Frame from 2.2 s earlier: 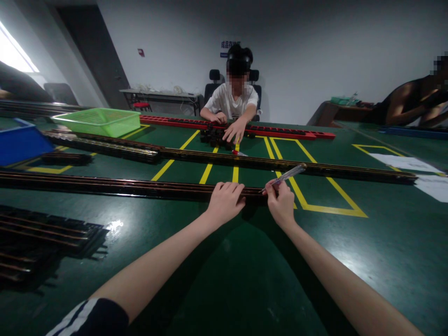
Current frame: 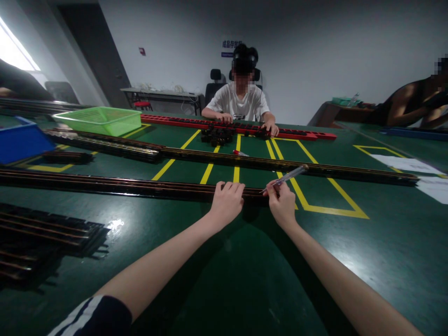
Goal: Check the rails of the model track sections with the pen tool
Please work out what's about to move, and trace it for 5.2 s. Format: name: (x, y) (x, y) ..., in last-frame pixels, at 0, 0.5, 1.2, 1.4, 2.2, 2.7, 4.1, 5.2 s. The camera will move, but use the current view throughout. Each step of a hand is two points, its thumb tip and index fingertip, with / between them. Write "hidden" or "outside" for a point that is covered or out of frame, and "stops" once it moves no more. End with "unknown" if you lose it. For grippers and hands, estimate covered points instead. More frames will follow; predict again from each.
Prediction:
clear pen-shaped tester tool: (286, 177) (287, 178) (286, 178) (286, 177) (288, 177) (288, 177) (288, 176) (297, 177)
right hand: (267, 184)/(267, 188) (267, 184)/(266, 188) (268, 184)/(267, 187) (268, 183)/(267, 187) (268, 184)/(268, 187) (269, 184)/(268, 186) (269, 183)/(269, 186) (280, 182)/(278, 186)

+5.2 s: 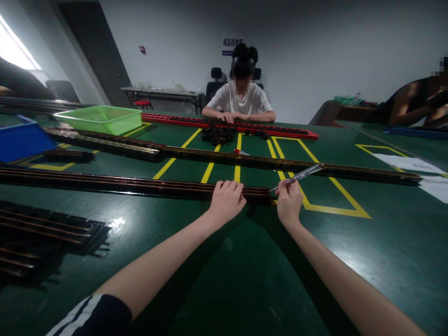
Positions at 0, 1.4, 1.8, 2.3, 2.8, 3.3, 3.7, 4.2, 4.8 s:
clear pen-shaped tester tool: (298, 176) (267, 198) (264, 199) (265, 198) (268, 197) (264, 199) (264, 198) (262, 198) (261, 200)
right hand: (281, 181)/(279, 185) (257, 192)/(255, 188) (258, 197)/(253, 189) (264, 195)/(255, 185) (264, 196)/(258, 188) (256, 195)/(253, 188) (257, 195)/(254, 188) (260, 193)/(252, 188) (253, 193)/(252, 191)

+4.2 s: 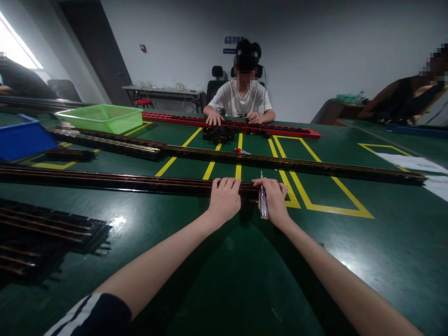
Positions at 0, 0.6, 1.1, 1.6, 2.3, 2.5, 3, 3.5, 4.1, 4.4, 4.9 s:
clear pen-shaped tester tool: (263, 198) (262, 200) (258, 199) (265, 197) (259, 199) (259, 199) (277, 193) (313, 190) (265, 200) (257, 201) (263, 197)
long black model track section: (128, 183) (130, 183) (131, 183) (136, 183) (138, 185) (144, 186) (158, 189) (187, 192) (188, 191) (191, 191) (196, 191)
left hand: (238, 190)/(240, 182) (237, 191)/(239, 182) (237, 191)/(239, 182) (238, 190)/(238, 181) (239, 191)/(240, 184) (243, 194)/(245, 188) (246, 191)/(241, 186) (238, 186)/(234, 189) stops
right hand: (262, 192)/(253, 188) (254, 193)/(253, 190) (259, 192)/(254, 191) (263, 193)/(260, 190) (252, 186)/(253, 190) (253, 185)/(254, 190) (272, 179)/(272, 186) (309, 178)/(309, 188) (260, 184)/(262, 190) (249, 186)/(251, 192) (260, 184)/(262, 189)

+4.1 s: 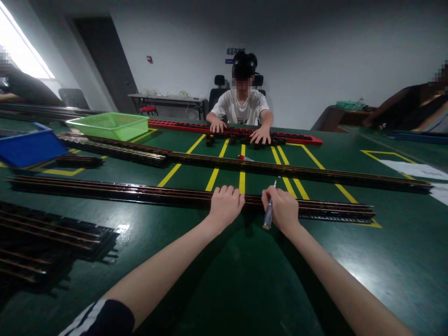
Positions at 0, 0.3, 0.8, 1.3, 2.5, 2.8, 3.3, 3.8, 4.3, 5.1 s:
clear pen-shaped tester tool: (270, 208) (262, 209) (268, 205) (299, 200) (261, 208) (286, 198) (311, 196) (269, 206) (261, 208) (308, 200)
long black model track section: (193, 198) (196, 198) (201, 198) (230, 200) (248, 204) (268, 203) (284, 204) (285, 205) (285, 205) (311, 210)
right hand: (265, 191)/(267, 198) (254, 193)/(256, 199) (264, 191)/(266, 197) (297, 188)/(297, 193) (253, 191)/(259, 198) (279, 187)/(279, 194) (306, 188)/(305, 194) (264, 190)/(267, 197) (256, 192)/(258, 198) (304, 192)/(303, 196)

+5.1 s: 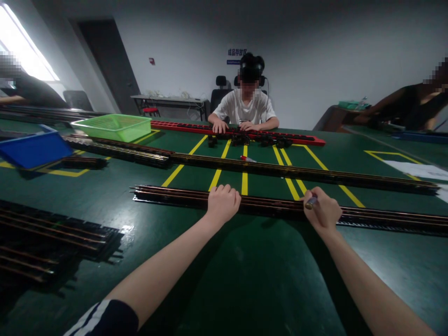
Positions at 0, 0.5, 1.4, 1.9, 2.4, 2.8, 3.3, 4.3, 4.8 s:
clear pen-shaped tester tool: (311, 202) (272, 213) (273, 210) (298, 207) (276, 211) (285, 208) (286, 209) (234, 183) (222, 165)
long black model track section: (315, 211) (318, 213) (328, 219) (338, 217) (332, 216) (336, 217) (324, 215) (287, 205) (285, 207)
left hand: (239, 192)/(235, 198) (240, 192)/(236, 200) (243, 193)/(239, 200) (238, 189)/(235, 196) (241, 191)/(237, 198) (233, 187)/(235, 193) (180, 181)/(183, 179) (180, 182)/(188, 183) (179, 182)/(187, 182)
right hand: (308, 193)/(307, 197) (269, 196)/(272, 202) (272, 195)/(272, 201) (297, 192)/(297, 198) (272, 195)/(274, 202) (282, 194)/(284, 199) (283, 195)/(285, 200) (220, 178)/(222, 180) (204, 159)/(200, 175)

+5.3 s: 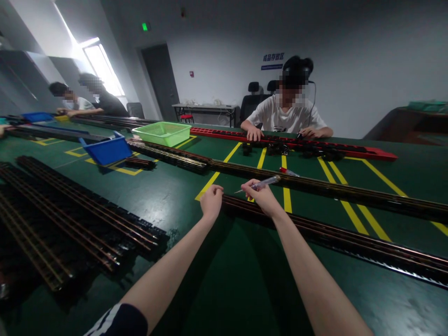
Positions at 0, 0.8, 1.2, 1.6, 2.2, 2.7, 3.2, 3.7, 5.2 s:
clear pen-shaped tester tool: (260, 184) (256, 185) (252, 186) (252, 187) (251, 188) (253, 187) (257, 186) (259, 186) (266, 188)
right hand: (240, 186)/(244, 191) (238, 189)/(242, 190) (240, 183)/(238, 191) (239, 185)/(237, 191) (238, 187)/(236, 193) (239, 186)/(238, 192) (245, 183)/(244, 192) (246, 184)/(245, 192) (253, 187)/(252, 194)

